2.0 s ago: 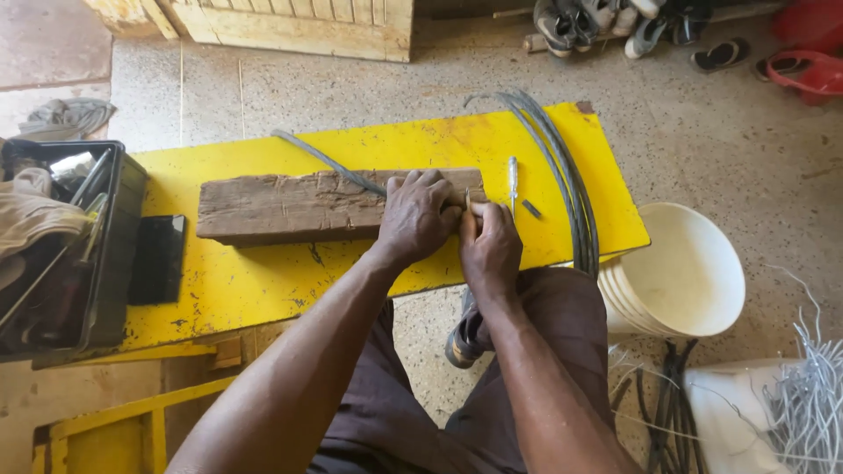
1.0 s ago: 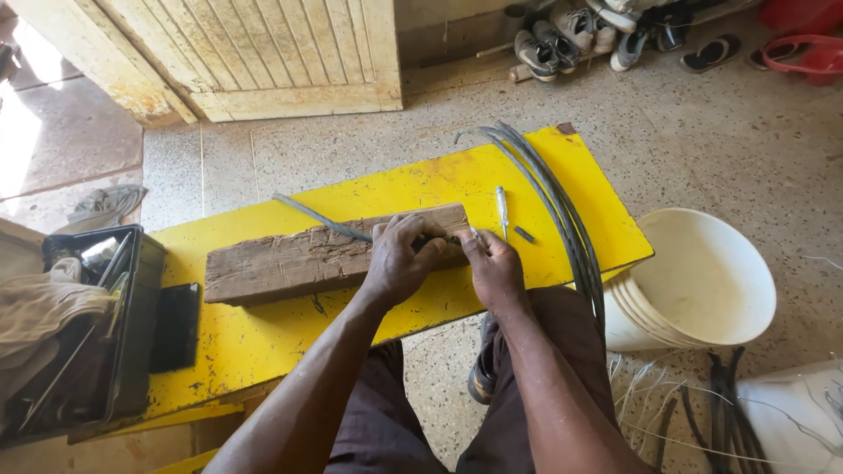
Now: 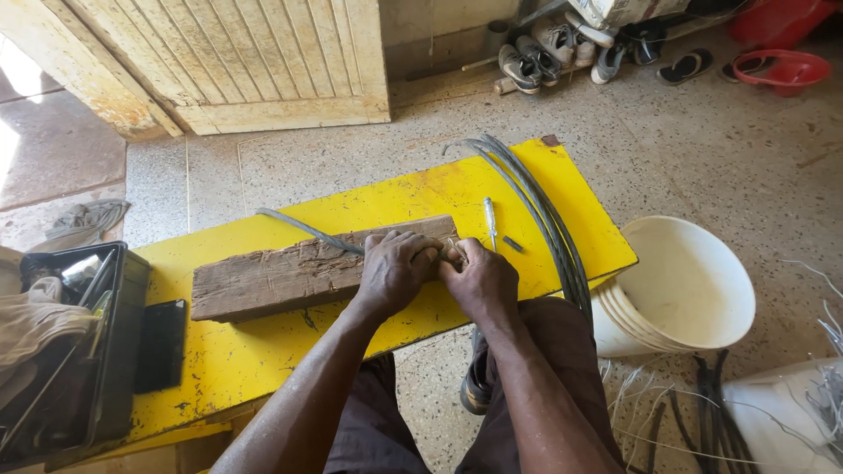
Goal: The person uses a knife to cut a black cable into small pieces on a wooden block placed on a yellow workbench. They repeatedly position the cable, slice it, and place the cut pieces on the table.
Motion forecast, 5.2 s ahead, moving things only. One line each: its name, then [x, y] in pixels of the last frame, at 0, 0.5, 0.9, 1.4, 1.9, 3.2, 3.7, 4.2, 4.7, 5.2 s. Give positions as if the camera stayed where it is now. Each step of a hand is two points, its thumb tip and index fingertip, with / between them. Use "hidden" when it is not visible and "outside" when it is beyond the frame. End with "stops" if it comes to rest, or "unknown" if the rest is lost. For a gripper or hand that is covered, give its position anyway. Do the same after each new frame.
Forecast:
small knife blade: [457, 253] [527, 239] [517, 227] [563, 230] hidden [527, 244] [493, 259] [451, 249] [441, 251] [439, 252]
left hand: [438, 253]/[440, 250] [440, 246]/[438, 246] [438, 255]/[442, 249] [424, 256]/[429, 249] [435, 259]/[433, 252] [438, 261]/[438, 252] [434, 262]/[432, 257] stops
right hand: [440, 263]/[453, 259] [509, 243]/[512, 245] [506, 225]/[511, 224] [557, 235]/[549, 230] [532, 225]/[520, 234] [522, 245]/[509, 240] [489, 270]/[492, 259] [451, 264]/[457, 249] [446, 263]/[446, 248] [445, 263]/[444, 249]

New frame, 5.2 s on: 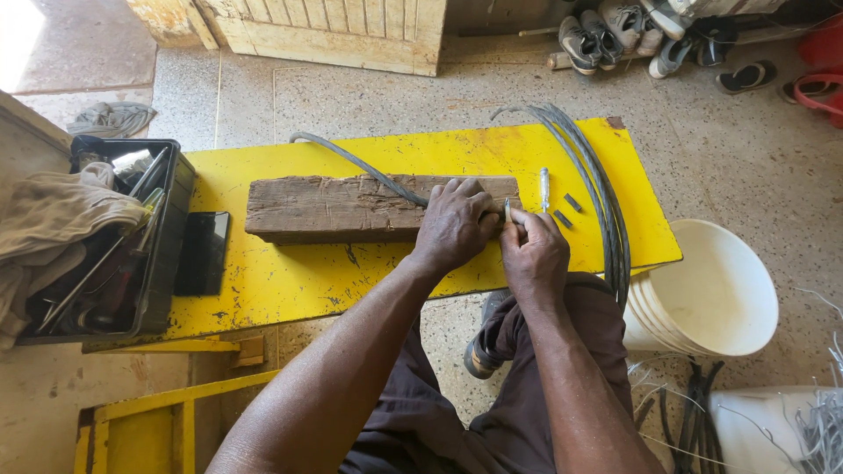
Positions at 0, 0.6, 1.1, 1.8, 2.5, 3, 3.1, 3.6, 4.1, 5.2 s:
small knife blade: [507, 211] [504, 209] [504, 208] [504, 211] [506, 212] [501, 198] [503, 202] [504, 208] [503, 207] [534, 213]
right hand: [511, 223]/[513, 208] [508, 219]/[505, 210] [507, 220]/[507, 211] [506, 219]/[505, 215] [507, 221]/[506, 217] [506, 206]/[503, 204] [510, 211]/[502, 209] [507, 211]/[502, 209] [506, 215]/[501, 213] [526, 207]/[529, 206]

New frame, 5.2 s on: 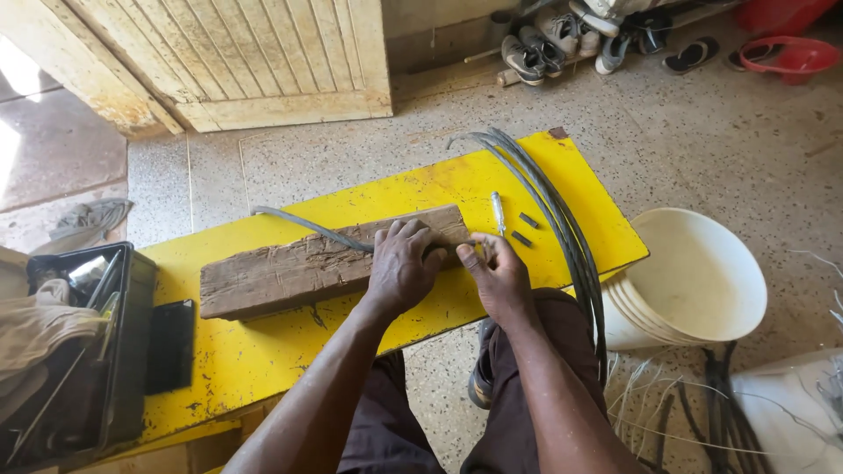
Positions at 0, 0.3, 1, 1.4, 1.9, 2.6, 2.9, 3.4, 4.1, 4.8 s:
small knife blade: [478, 246] [482, 246] [489, 244] [479, 247] [467, 251] [478, 259] [480, 245] hidden hidden [518, 248]
left hand: [446, 255]/[444, 248] [441, 239]/[445, 233] [452, 256]/[453, 250] [452, 254]/[454, 244] [456, 253]/[456, 244] [456, 245]/[457, 247] [453, 246]/[460, 246] [451, 252]/[459, 242] [463, 247]/[459, 232] [453, 252]/[440, 251]
right hand: [467, 243]/[474, 239] [459, 241]/[460, 267] [474, 236]/[474, 258] [471, 244]/[464, 276] [457, 252]/[463, 262] [452, 269]/[460, 247] [467, 249]/[467, 253] [520, 228]/[504, 245] [548, 212]/[538, 239] [493, 246]/[495, 242]

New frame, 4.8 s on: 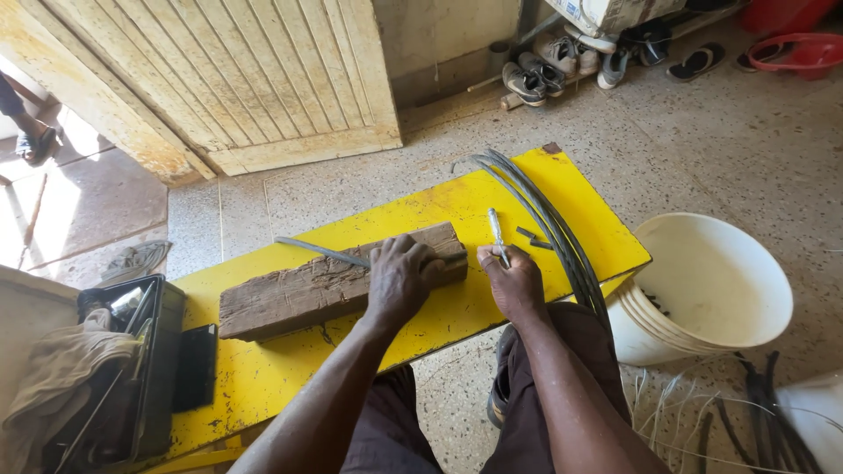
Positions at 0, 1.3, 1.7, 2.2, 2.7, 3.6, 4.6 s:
short black cable: [365, 263] [359, 264] [356, 264] [355, 263] [349, 261] stops
small knife blade: [504, 257] [495, 261] [507, 253] [477, 264] [444, 258] stops
right hand: [479, 255]/[484, 253] [467, 261]/[470, 252] [509, 265]/[502, 253] [474, 271]/[478, 261] [450, 267]/[453, 258] [444, 266]/[444, 259] [443, 265]/[442, 258]

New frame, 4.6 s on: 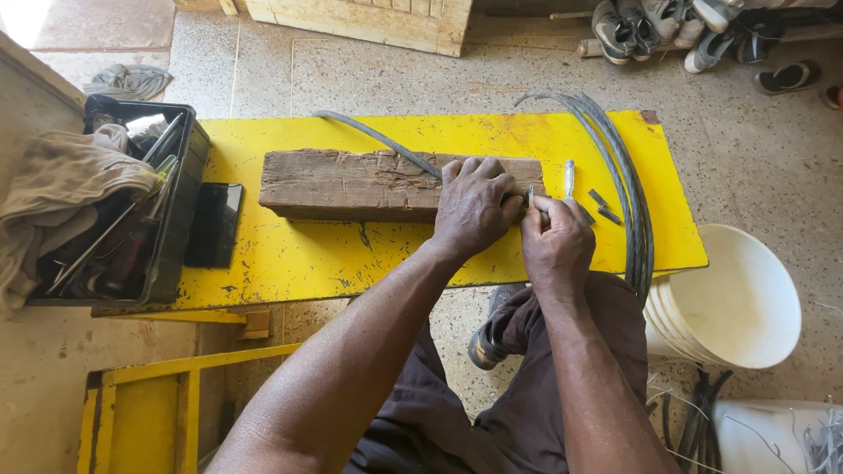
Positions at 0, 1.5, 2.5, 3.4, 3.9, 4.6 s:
small knife blade: [531, 198] [527, 187] [525, 180] [526, 185] [525, 188] [526, 191]
right hand: [533, 206]/[535, 198] [532, 197]/[529, 195] [534, 188]/[528, 188] [534, 192]/[524, 195] stops

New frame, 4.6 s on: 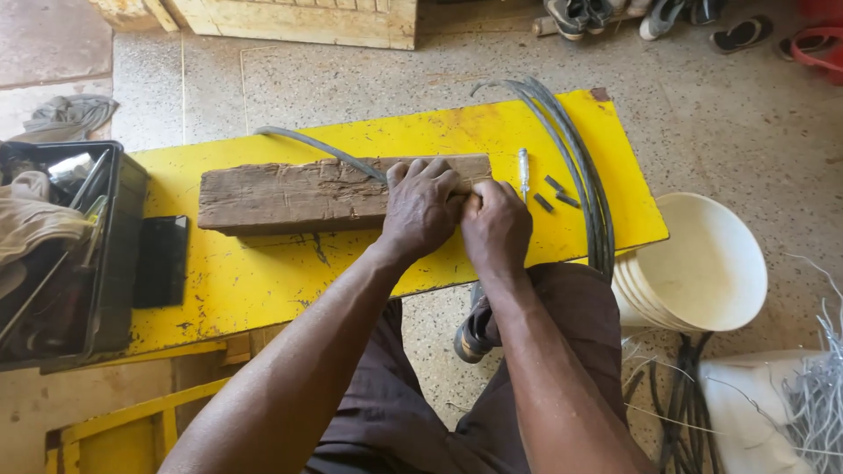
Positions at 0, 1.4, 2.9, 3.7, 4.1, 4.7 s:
short black cable: [370, 171] [381, 175] [384, 173] [397, 180] [399, 181] [388, 177]
small knife blade: [473, 191] [517, 201] [580, 204] [568, 203] [536, 197] [528, 201]
left hand: [467, 202]/[457, 199] [471, 200]/[475, 186] [471, 203]/[479, 190] [488, 201]/[484, 194] [485, 197]/[486, 192] [469, 203]/[468, 193]
right hand: [476, 195]/[472, 197] [483, 190]/[491, 191] [563, 200]/[557, 212] [543, 194]/[538, 190] [511, 192]/[502, 182] [505, 204]/[499, 194]

